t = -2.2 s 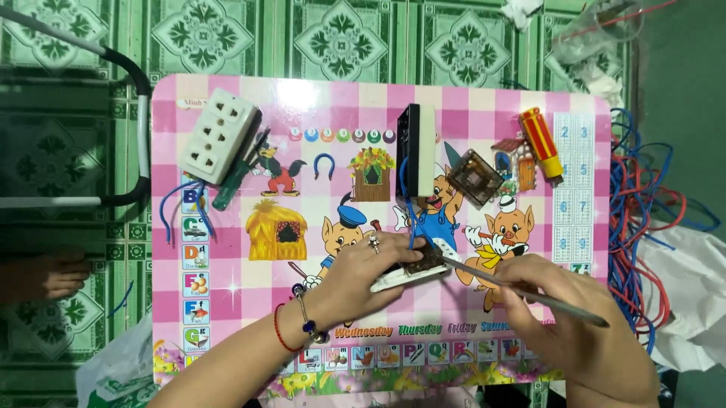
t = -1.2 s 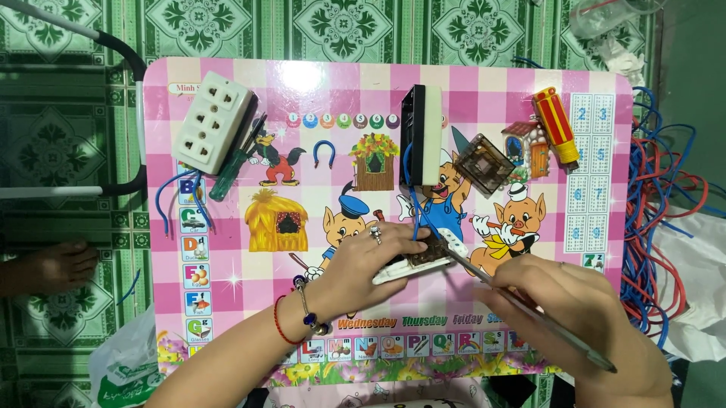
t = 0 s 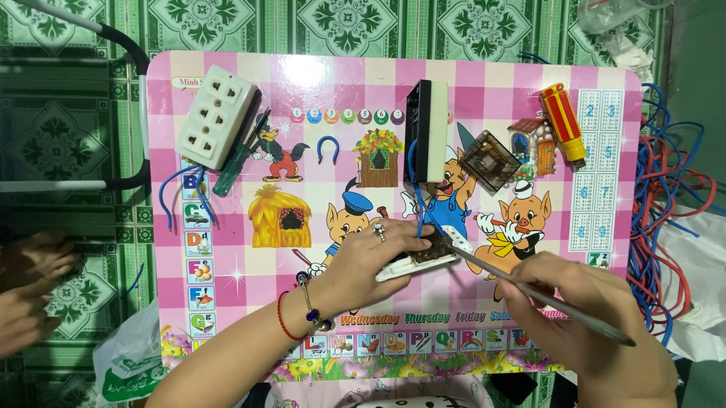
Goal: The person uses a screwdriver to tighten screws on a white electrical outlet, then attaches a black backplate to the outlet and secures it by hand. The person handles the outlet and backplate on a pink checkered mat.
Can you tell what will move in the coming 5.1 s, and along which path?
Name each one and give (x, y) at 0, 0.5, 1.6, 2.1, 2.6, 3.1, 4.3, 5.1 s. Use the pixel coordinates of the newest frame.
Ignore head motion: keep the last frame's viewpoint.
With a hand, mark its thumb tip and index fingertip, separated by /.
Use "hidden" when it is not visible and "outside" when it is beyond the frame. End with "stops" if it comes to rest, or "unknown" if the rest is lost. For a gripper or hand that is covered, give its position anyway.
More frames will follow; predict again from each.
long thin metal screwdriver tool: (538, 294) (536, 297) (455, 243) (503, 238) (556, 280) (547, 273) (534, 304) (524, 295)
right hand: (505, 287)/(516, 281) (496, 290)/(508, 279) (467, 247)/(458, 244) (491, 239)/(467, 221) (533, 279)/(533, 269) (522, 275)/(525, 261) (498, 303)/(508, 296) (490, 301)/(501, 289)

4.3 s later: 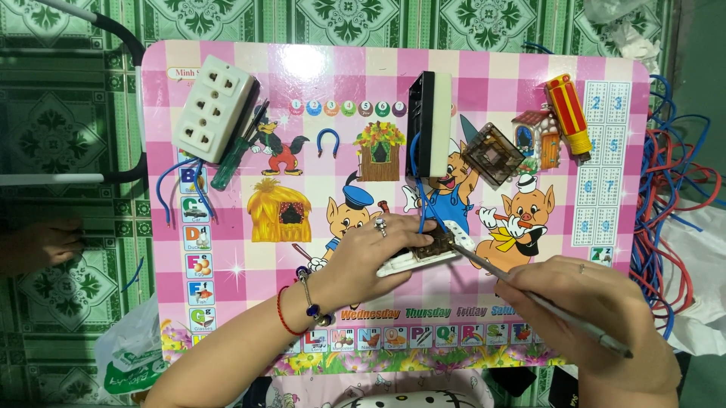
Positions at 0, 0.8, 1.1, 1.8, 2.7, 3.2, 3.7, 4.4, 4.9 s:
long thin metal screwdriver tool: (538, 299) (527, 291) (521, 291) (523, 298) (542, 300) (527, 296) (530, 295) (526, 284) (529, 294)
right hand: (501, 298)/(511, 291) (493, 297)/(504, 284) (488, 295)/(504, 282) (498, 291)/(502, 283) (494, 286)/(500, 286) (477, 282)/(491, 281) (477, 278)/(492, 278) (476, 281)/(490, 271) (476, 284)/(489, 275)

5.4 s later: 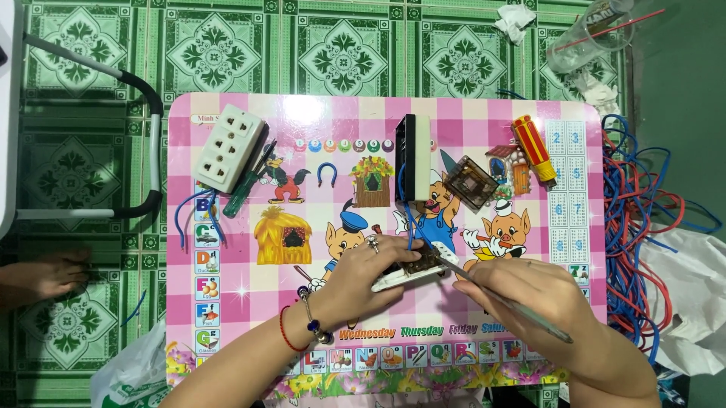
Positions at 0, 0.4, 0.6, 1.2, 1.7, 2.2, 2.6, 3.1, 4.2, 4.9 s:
long thin metal screwdriver tool: (504, 299) (505, 304) (506, 301) (437, 266) (441, 272) (480, 179) (533, 194) (516, 290) (481, 311) (485, 307)
right hand: (456, 295)/(468, 281) (468, 288)/(464, 278) (469, 289)/(462, 282) (457, 265)/(446, 260) (459, 265)/(442, 258) (482, 187)/(478, 171) (529, 197)/(524, 188) (479, 291)/(477, 283) (451, 311)/(457, 301) (452, 296)/(454, 284)

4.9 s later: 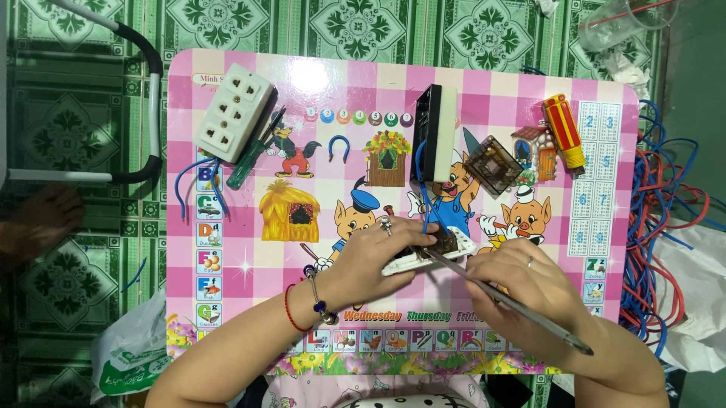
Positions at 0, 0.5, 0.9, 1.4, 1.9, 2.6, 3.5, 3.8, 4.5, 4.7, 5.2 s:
right hand: (468, 286)/(472, 274) (473, 290)/(482, 285) (468, 292)/(478, 282) (472, 294)/(471, 278) (468, 285)/(473, 279) (455, 294)/(470, 278) (473, 286)/(482, 278) (474, 288)/(481, 282) (484, 294)/(475, 284) (465, 291)/(472, 280) (465, 285)/(467, 277)

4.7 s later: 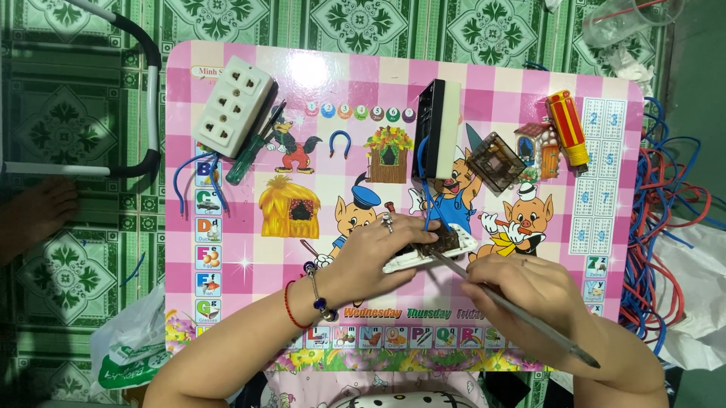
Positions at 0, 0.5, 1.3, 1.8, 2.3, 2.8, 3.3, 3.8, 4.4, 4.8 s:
long thin metal screwdriver tool: (510, 306) (514, 304) (440, 257) (440, 271) (438, 265) (440, 269) (440, 267) (442, 266) (517, 161) (512, 144)
left hand: (419, 269)/(434, 242) (420, 266)/(433, 242) (421, 269)/(436, 223) (422, 271)/(438, 230) stops
right hand: (466, 290)/(474, 278) (467, 283)/(469, 275) (445, 258)/(437, 245) (440, 264)/(437, 256) (444, 260)/(437, 254) (446, 268)/(434, 255) (449, 263)/(441, 250) (448, 265)/(434, 252) (508, 176)/(496, 166) (501, 159)/(504, 150)

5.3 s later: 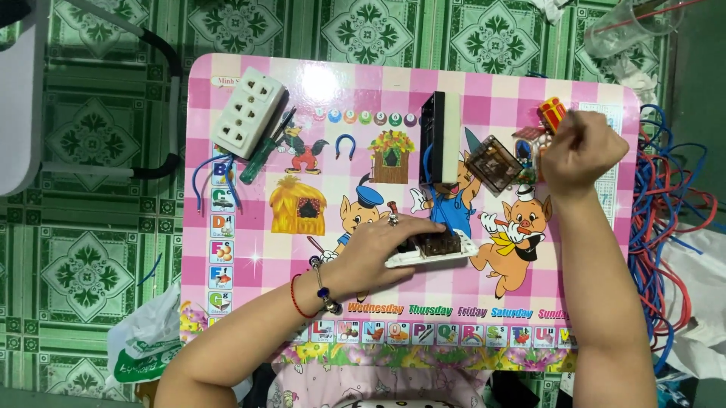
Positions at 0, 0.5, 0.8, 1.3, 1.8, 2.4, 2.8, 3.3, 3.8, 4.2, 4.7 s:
long thin metal screwdriver tool: (574, 127) (453, 232) (446, 225) (442, 226) (455, 192) (442, 233) (435, 259) (387, 300) (546, 212) (540, 196) (478, 215)
white outlet plate with brown module: (430, 248) (428, 248) (427, 252) (424, 252) (426, 262) (430, 262) (381, 233) (331, 190) stops
cream outlet with black backplate and blue wires: (440, 138) (439, 140) (439, 142) (440, 137) (458, 115) (418, 150) (435, 177) (419, 222) (415, 217) (414, 213) (415, 208)
left hand: (419, 271)/(439, 230) (410, 269)/(421, 232) (410, 272)/(421, 233) (408, 272)/(415, 230) (414, 279)/(423, 242) (414, 271)/(452, 265) (365, 269)/(401, 238) (345, 223)/(352, 182) (420, 260)/(423, 197) (424, 260)/(423, 180) (428, 263)/(418, 177)
right hand: (579, 117)/(562, 124) (455, 209)/(432, 205) (451, 203)/(433, 202) (445, 198)/(425, 201) (462, 177)/(452, 167) (430, 201)/(421, 204) (446, 230)/(431, 232) (406, 285)/(393, 282) (556, 237)/(540, 223) (488, 204)/(469, 215) (433, 207)/(427, 207)

